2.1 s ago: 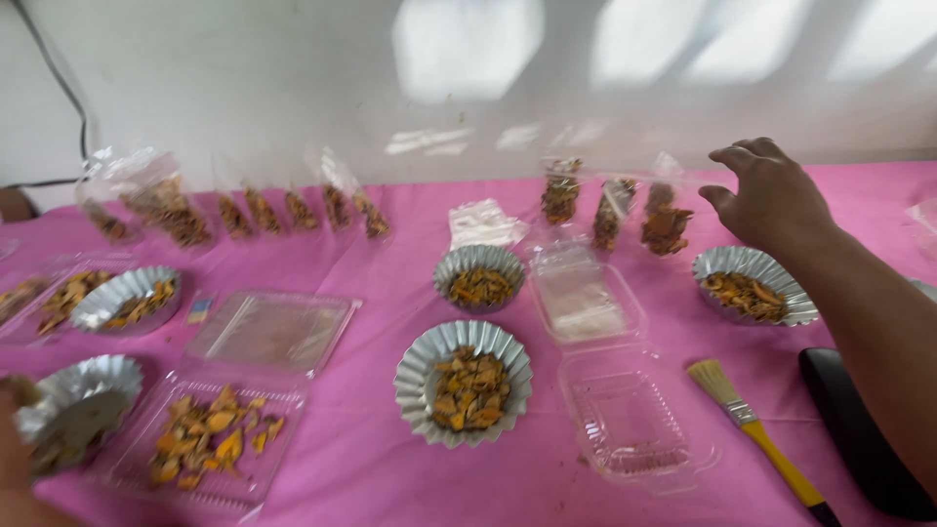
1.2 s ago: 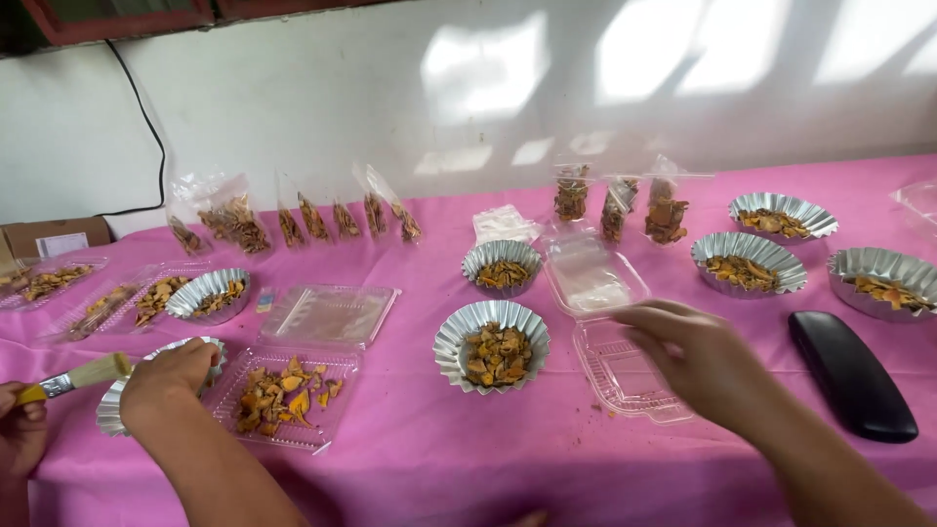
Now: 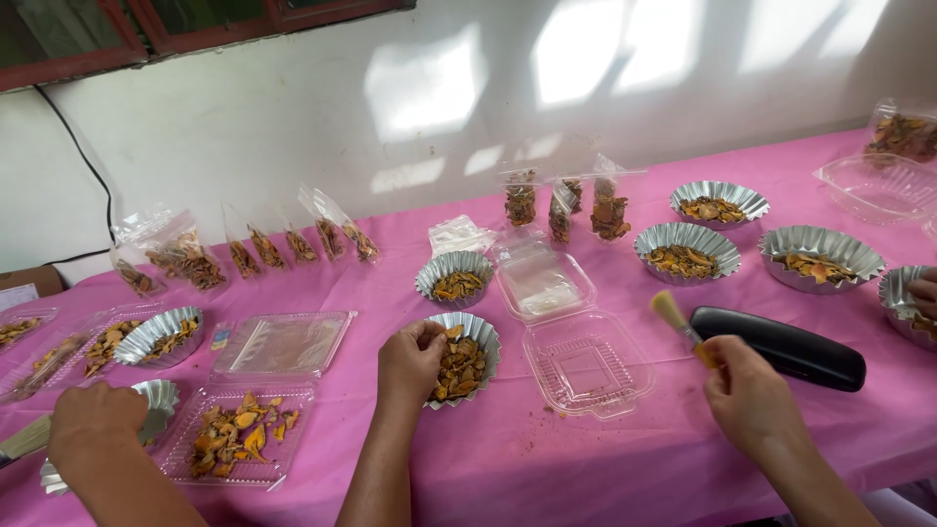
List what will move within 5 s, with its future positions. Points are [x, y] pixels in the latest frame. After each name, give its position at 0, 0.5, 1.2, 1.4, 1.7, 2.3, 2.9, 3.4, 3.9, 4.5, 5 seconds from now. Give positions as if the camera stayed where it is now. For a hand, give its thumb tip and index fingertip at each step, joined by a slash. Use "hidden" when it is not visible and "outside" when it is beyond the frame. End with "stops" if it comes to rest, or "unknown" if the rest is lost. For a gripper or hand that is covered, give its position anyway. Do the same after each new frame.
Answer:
yellow-handled paintbrush: [693, 340] [524, 379] [528, 376] [536, 394] [542, 398] [541, 400] [549, 380] [616, 358] [623, 370] [633, 370] [631, 373]
thin dried turmeric slice: hidden hidden [461, 393] [500, 420] [508, 421] [511, 415] [516, 401] hidden hidden hidden hidden
left hand: [441, 339]/[446, 339] [461, 369]/[464, 357] [450, 398]/[452, 377] [494, 426]/[493, 385] [510, 435]/[506, 400] [500, 415]/[499, 396] [501, 408]/[507, 396] [471, 368]/[477, 357] [458, 375]/[459, 373] [455, 355]/[460, 358] [451, 358]/[459, 359]
right hand: [717, 377]/[705, 355] [554, 398]/[527, 366] [545, 403]/[527, 367] [515, 435]/[518, 420] [522, 426]/[531, 429] [522, 422]/[523, 426] [531, 405]/[525, 390] [589, 388]/[582, 362] [600, 399]/[588, 373] [612, 400]/[597, 377] [612, 399]/[598, 379]

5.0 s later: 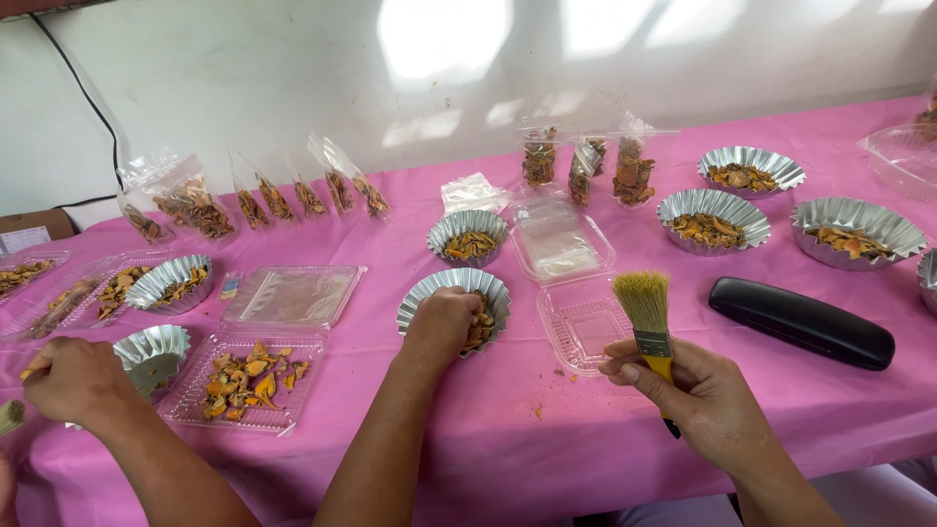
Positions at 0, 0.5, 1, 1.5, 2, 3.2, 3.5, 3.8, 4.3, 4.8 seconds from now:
yellow-handled paintbrush: [653, 344] [566, 340] [568, 388] [572, 336] [586, 354] [653, 344] [707, 343] [684, 350] [666, 354] [546, 380]
small dried turmeric slice: hidden [513, 322] [505, 325] [543, 351] [521, 347] [599, 318] [616, 312] stops
left hand: [463, 321]/[471, 322] [512, 330]/[517, 315] [506, 332]/[509, 312] [543, 362]/[549, 333] [523, 350]/[525, 328] [586, 350]/[588, 331] [573, 310]/[595, 309] [472, 307]/[477, 307] [469, 293]/[480, 291] [491, 327]/[499, 312]
right hand: [630, 370]/[616, 348] [582, 375]/[558, 311] [596, 398]/[542, 347] [551, 356]/[555, 353] [578, 368]/[579, 376] [660, 369]/[639, 315] [713, 368]/[698, 309] [697, 375]/[683, 318] [673, 382]/[652, 332] [564, 384]/[517, 339]

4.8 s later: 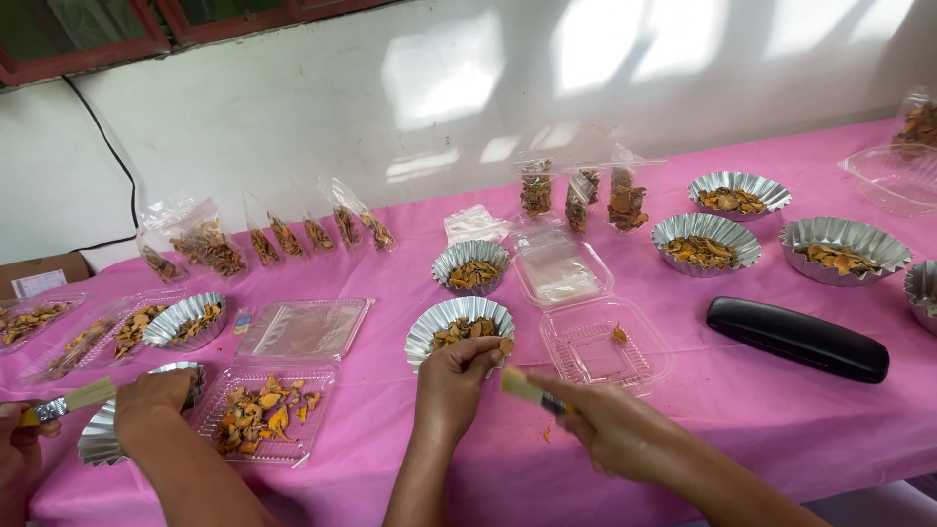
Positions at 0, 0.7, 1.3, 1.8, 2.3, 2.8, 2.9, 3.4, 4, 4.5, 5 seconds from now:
yellow-handled paintbrush: [553, 404] [584, 350] [542, 387] [569, 394] [588, 384] [613, 470] [618, 477] [639, 475] [636, 475] [630, 469] [620, 449]
small dried turmeric slice: [505, 346] [520, 371] [523, 401] [516, 400] [526, 409] [570, 345] [591, 337] [604, 368] stops
left hand: [497, 353]/[504, 338] [512, 377]/[522, 367] [520, 409]/[518, 374] [520, 411]/[519, 387] [523, 417]/[526, 394] [575, 345]/[576, 339] [591, 337]/[594, 330] [520, 313]/[534, 309] [467, 330]/[481, 327] [459, 320]/[470, 318] [458, 311]/[467, 308]
right hand: [571, 408]/[523, 364] [578, 364]/[567, 331] [527, 410]/[521, 398] [569, 411]/[555, 402] [589, 412]/[591, 394] [611, 483]/[583, 443] [619, 489]/[596, 451] [639, 489]/[614, 451] [635, 488]/[612, 453] [626, 484]/[600, 448] [614, 464]/[590, 443]

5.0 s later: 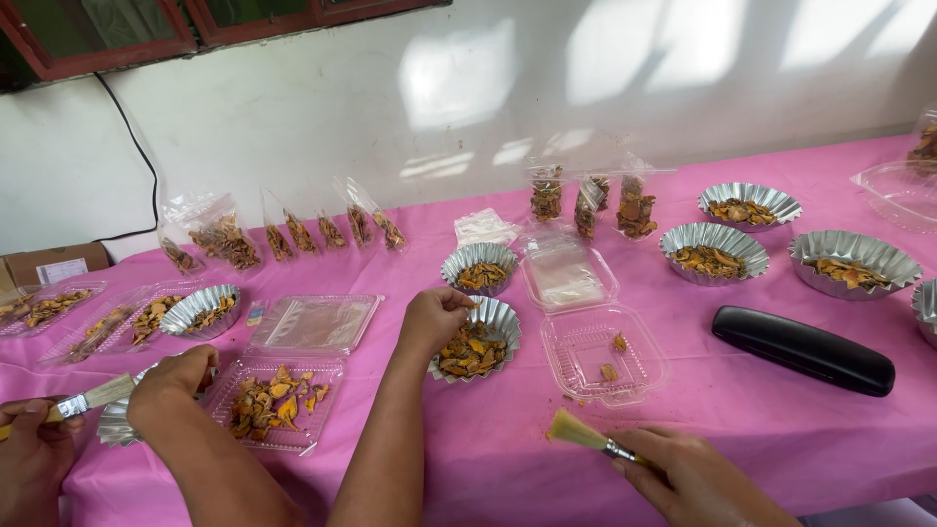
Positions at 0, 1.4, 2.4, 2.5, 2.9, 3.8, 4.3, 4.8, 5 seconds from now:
yellow-handled paintbrush: [619, 451] [575, 385] [571, 436] [578, 444] [590, 473] [641, 470] [590, 385] [602, 350] [589, 402]
orange dried turmeric slice: hidden [569, 428] [536, 379] [531, 382] [547, 368] [596, 382] stops
long dried turmeric slice: hidden hidden hidden hidden hidden hidden [518, 340] [534, 362] [534, 368]
left hand: [465, 310]/[474, 308] [554, 415]/[564, 401] [518, 392]/[524, 380] [515, 391]/[520, 378] [533, 371]/[542, 362] [466, 341]/[477, 340] [515, 351]/[521, 349] [528, 371]/[538, 359] [524, 372]/[537, 363]
right hand: [613, 464]/[590, 443] [571, 407]/[562, 386] [583, 446]/[557, 426] [585, 456]/[560, 433] [593, 484]/[563, 462] [651, 483]/[613, 441] [594, 406]/[579, 355] [603, 369]/[597, 319] [602, 417]/[576, 370]

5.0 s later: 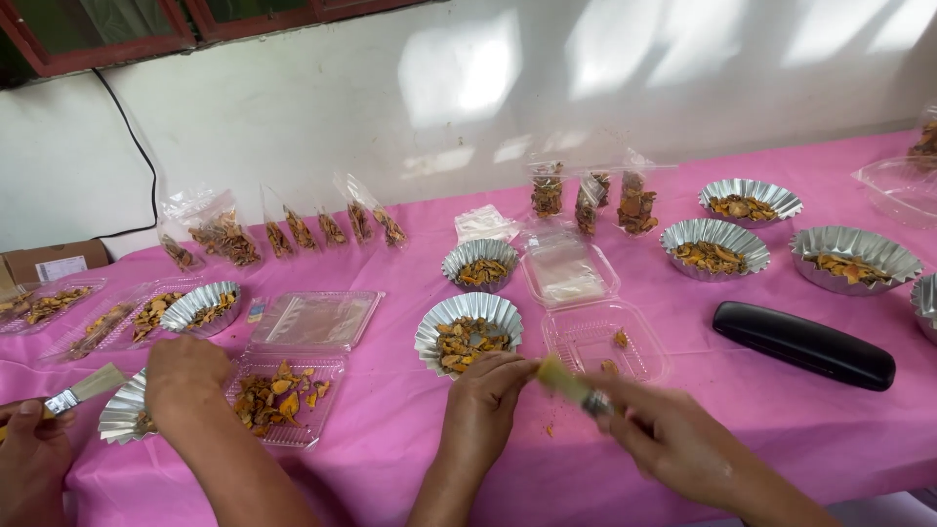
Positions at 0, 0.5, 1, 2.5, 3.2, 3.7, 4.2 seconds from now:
yellow-handled paintbrush: [594, 403] [591, 462] [707, 417] [637, 423] [559, 389] [601, 337] [585, 358]
long dried turmeric slice: [538, 368] [538, 384] [621, 347] stops
dried turmeric slice: hidden hidden hidden hidden [518, 337] [533, 348] [572, 370]
left hand: [528, 372]/[542, 363] [527, 375]/[532, 340] [581, 329]/[601, 318] [477, 330]/[490, 323] [511, 343]/[512, 314] [528, 353]/[518, 306] [555, 372]/[569, 336]
right hand: [608, 418]/[581, 370] [596, 463]/[562, 433] [721, 435]/[695, 374] [650, 444]/[624, 393] [567, 393]/[543, 359] [594, 354]/[588, 315] [578, 382]/[569, 346]

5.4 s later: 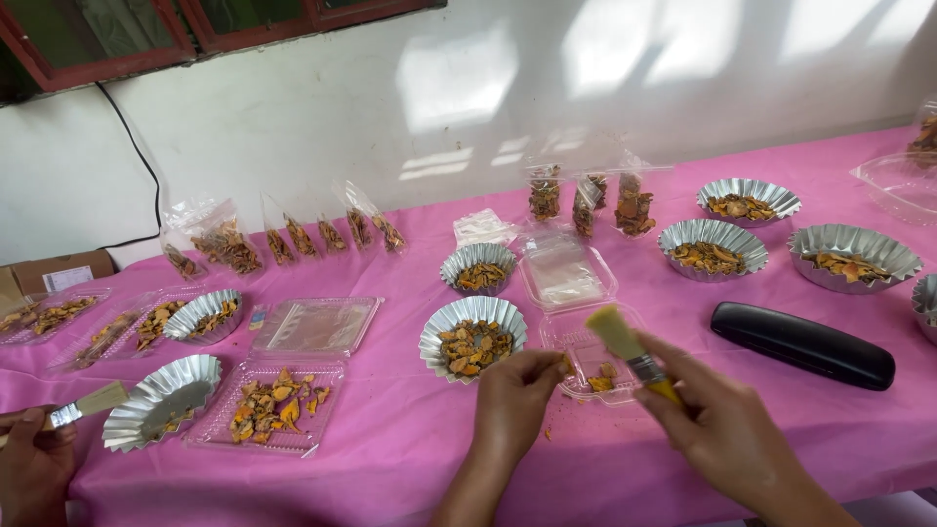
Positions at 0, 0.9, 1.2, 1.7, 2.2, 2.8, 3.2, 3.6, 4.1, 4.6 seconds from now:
yellow-handled paintbrush: [646, 369] [681, 378] [674, 380] [561, 381] [548, 396] [557, 361] [568, 357] [580, 400] [698, 348] [681, 362]
dried turmeric slice: [568, 363] [631, 376] stops
dried turmeric slice: hidden hidden hidden [510, 342] [502, 350] [542, 382] [535, 373] [525, 369] [592, 369] [592, 369]
left hand: [566, 366]/[570, 357] [469, 347]/[476, 349] [465, 330]/[476, 329] [507, 345]/[507, 344] [494, 355]/[496, 349] [524, 376]/[534, 368] [529, 380]/[529, 365] [521, 376]/[525, 362] [579, 354]/[595, 348] [473, 348]/[482, 349]
right hand: [640, 404]/[640, 335] [676, 407]/[677, 342] [668, 411]/[667, 345] [560, 394]/[542, 353] [552, 409]/[532, 374] [548, 382]/[532, 352] [562, 377]/[558, 329] [582, 418]/[568, 371] [692, 365]/[695, 308] [679, 381]/[681, 324]

